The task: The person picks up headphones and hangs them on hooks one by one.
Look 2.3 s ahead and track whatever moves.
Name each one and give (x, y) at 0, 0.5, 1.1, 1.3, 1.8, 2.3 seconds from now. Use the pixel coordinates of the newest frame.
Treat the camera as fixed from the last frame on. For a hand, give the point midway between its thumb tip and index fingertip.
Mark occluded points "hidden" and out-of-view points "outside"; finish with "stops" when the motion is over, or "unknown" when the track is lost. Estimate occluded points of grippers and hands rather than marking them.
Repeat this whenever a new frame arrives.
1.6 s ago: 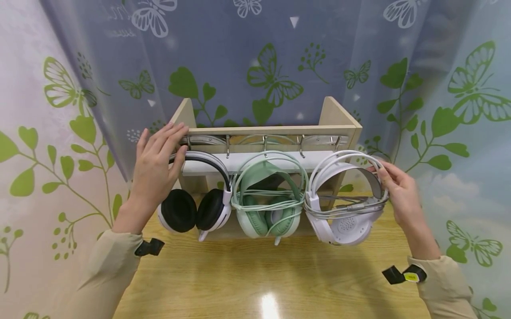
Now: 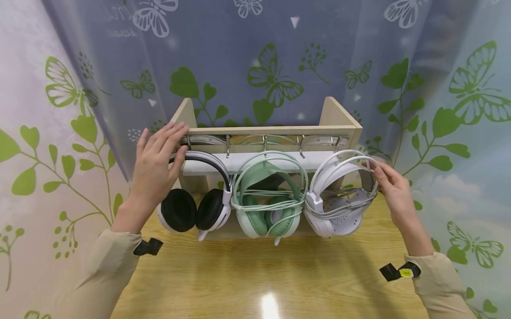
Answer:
left hand: (191, 139) (191, 140) (177, 144) (170, 147) (158, 161) (152, 184)
right hand: (364, 163) (366, 165) (367, 170) (369, 171) (375, 175) (376, 188)

